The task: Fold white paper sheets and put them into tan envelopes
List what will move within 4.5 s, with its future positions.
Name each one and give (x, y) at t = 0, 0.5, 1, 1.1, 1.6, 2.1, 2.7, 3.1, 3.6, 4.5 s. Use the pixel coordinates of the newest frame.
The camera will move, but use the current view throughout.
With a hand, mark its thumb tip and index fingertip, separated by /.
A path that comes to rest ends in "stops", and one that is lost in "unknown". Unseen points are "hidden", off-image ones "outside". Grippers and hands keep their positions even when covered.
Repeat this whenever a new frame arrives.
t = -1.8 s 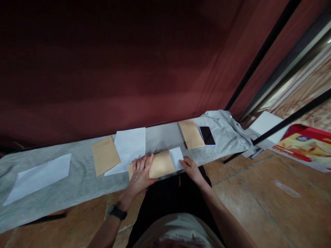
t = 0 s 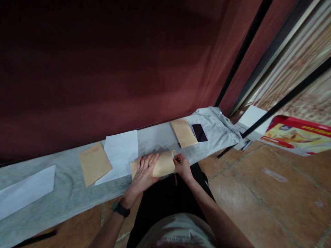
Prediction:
tan envelope: (154, 165) (154, 164) (158, 149) (157, 149) (157, 146) (157, 148) (156, 150) (156, 149) stops
left hand: (157, 175)/(157, 155) (157, 173)/(158, 153) (158, 162)/(158, 161) (161, 160)/(160, 159) (158, 158)/(158, 157) (150, 157)/(150, 153) (163, 141)/(161, 134) (164, 151)/(164, 142) (163, 168)/(165, 160) (159, 162)/(162, 161)
right hand: (173, 159)/(174, 160) (173, 160)/(174, 161) (169, 156)/(169, 157) (168, 157)/(170, 157) (173, 154)/(174, 156) (167, 160)/(163, 156) (168, 161)/(163, 156) (167, 160)/(164, 156) (159, 152)/(156, 146) (170, 156)/(165, 152)

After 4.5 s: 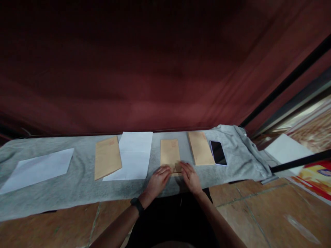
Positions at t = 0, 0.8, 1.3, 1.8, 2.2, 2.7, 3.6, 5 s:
tan envelope: (170, 156) (170, 158) (170, 157) (175, 147) (177, 155) (173, 157) stops
left hand: (170, 175)/(174, 174) (178, 162)/(180, 154) (164, 175)/(162, 164) unknown
right hand: (183, 171)/(178, 164) (172, 186)/(171, 177) (170, 185)/(170, 174) (179, 171)/(176, 168) (179, 173)/(178, 177) (175, 184)/(175, 172) (181, 181)/(176, 173) (178, 183)/(177, 171)

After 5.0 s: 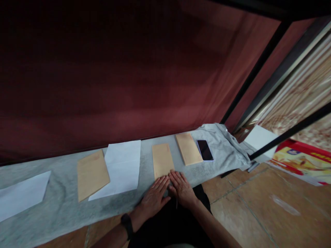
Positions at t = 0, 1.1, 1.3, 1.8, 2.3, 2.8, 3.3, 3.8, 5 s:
tan envelope: (163, 161) (163, 160) (164, 154) (190, 145) (189, 148) stops
white paper sheet: (122, 167) (122, 167) (122, 167) (122, 167) (122, 167) (122, 167) (122, 167) (122, 167) (159, 168)
left hand: (169, 199)/(171, 182) (159, 174)/(156, 174) (164, 171)/(159, 170) (189, 162)/(187, 160) (186, 162)/(185, 160) (186, 164)/(186, 161) (154, 176)/(150, 167) unknown
right hand: (170, 187)/(168, 175) (176, 180)/(172, 175) (180, 175)/(177, 176) (193, 159)/(192, 165) unknown

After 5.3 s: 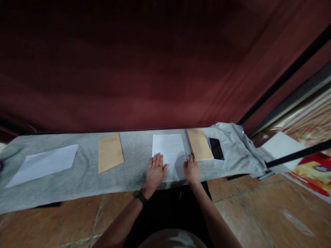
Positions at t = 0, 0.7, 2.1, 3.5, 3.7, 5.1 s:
left hand: (167, 165)/(163, 156) (159, 165)/(155, 155) (164, 150)/(162, 142) (166, 180)/(171, 171) (162, 179)/(169, 171) (143, 170)/(158, 166)
right hand: (185, 162)/(185, 156) (177, 166)/(181, 156) (173, 153)/(175, 145) (182, 181)/(179, 169) (184, 180)/(179, 169) (191, 171)/(183, 164)

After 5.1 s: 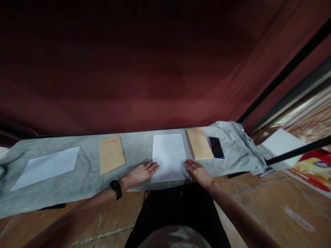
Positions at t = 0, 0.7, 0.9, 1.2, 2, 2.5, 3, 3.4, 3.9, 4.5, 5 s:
left hand: (144, 171)/(159, 167) (158, 184)/(161, 173) (159, 183)/(161, 172) (154, 173)/(156, 164) (153, 160)/(152, 152) (166, 161)/(167, 152) (163, 157)/(158, 149) (160, 157)/(155, 149) (160, 158)/(158, 150) (163, 151)/(164, 150) (159, 157)/(158, 157)
right hand: (192, 171)/(183, 164) (190, 175)/(183, 169) (188, 171)/(183, 169) (190, 169)/(186, 168) (186, 162)/(186, 155) (169, 157)/(168, 151) (173, 155)/(177, 147) (178, 158)/(183, 149) (172, 168)/(174, 158) (174, 169)/(175, 159) (179, 167)/(175, 156)

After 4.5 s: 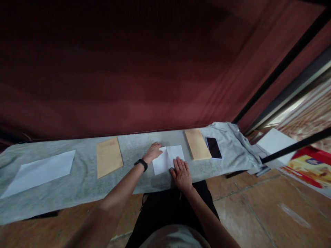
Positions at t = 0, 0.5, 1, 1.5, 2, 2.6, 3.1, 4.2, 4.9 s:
white paper sheet: (168, 158) (165, 162) (168, 165) (169, 167) (166, 156) stops
left hand: (161, 152)/(162, 151) (158, 159)/(157, 159) (159, 165)/(159, 163) (163, 160)/(162, 162) (161, 154)/(159, 153) (169, 161)/(168, 154) (165, 156)/(164, 148) (160, 157)/(159, 149) (158, 154)/(157, 153)
right hand: (173, 170)/(174, 160) (178, 168)/(174, 157) (182, 168)/(178, 159) (177, 173)/(175, 164) (180, 162)/(181, 153) (169, 167)/(169, 158) (173, 159)/(174, 153) (169, 159)/(171, 150) (179, 156)/(177, 152)

